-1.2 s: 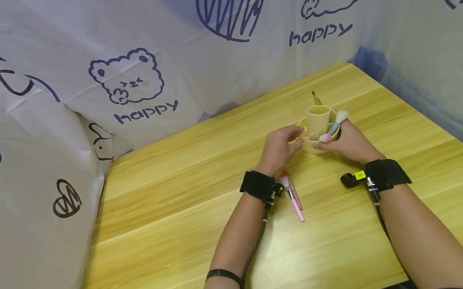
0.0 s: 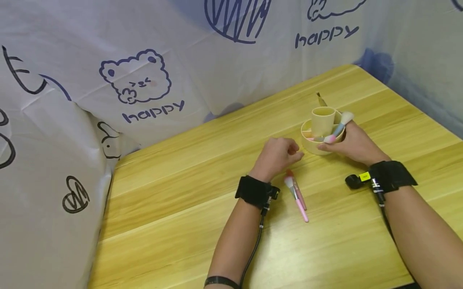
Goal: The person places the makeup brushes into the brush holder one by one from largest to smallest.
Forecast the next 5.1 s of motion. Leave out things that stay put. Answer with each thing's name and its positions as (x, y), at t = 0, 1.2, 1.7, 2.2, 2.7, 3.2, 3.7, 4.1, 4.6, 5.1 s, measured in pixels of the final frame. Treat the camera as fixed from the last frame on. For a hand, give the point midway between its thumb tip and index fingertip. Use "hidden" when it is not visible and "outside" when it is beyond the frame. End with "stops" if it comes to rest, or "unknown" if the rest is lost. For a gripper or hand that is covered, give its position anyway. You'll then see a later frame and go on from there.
light pink makeup brush with pink-tipped bristles: (297, 199) (298, 201) (299, 202) (290, 196) (291, 197) (284, 185) (285, 169) (287, 155) (287, 149) (287, 148)
left hand: (295, 152) (290, 186) (291, 189) (288, 186) (288, 186) (284, 176) (286, 166) (285, 155) (285, 147) (286, 146)

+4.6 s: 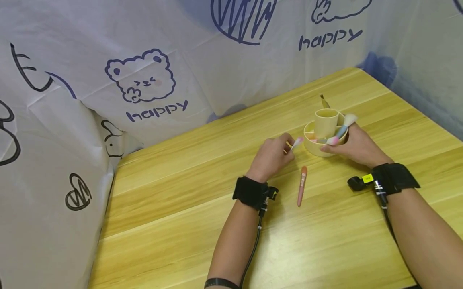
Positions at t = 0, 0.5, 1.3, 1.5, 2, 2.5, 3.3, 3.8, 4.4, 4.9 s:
light pink makeup brush with pink-tipped bristles: (291, 149) (291, 149) (291, 140) (291, 139) (292, 138) (292, 139) (293, 139) (293, 138) (291, 132) (295, 131)
left hand: (288, 148) (289, 147) (288, 140) (288, 139) (288, 139) (288, 140) (289, 140) (288, 138) (287, 133) (291, 133)

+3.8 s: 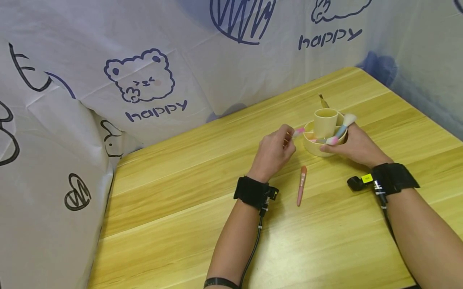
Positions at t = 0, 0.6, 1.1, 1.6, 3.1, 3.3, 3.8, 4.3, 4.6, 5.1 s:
light pink makeup brush with pink-tipped bristles: (292, 138) (291, 132) (295, 131) (300, 128) (306, 131) (307, 130) (307, 130) (310, 131) (311, 131) (320, 142)
left hand: (288, 138) (286, 133) (291, 133) (296, 131) (307, 128) (307, 127) (307, 129) (310, 131) (310, 132) (307, 136)

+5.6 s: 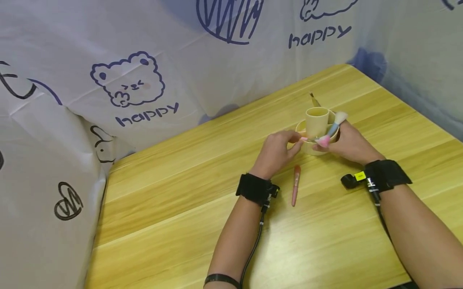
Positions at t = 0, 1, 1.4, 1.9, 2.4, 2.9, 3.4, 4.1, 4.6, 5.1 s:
left hand: (297, 140) (291, 151) (290, 153) (290, 159) (291, 168) (290, 180) (289, 180) (292, 182) stops

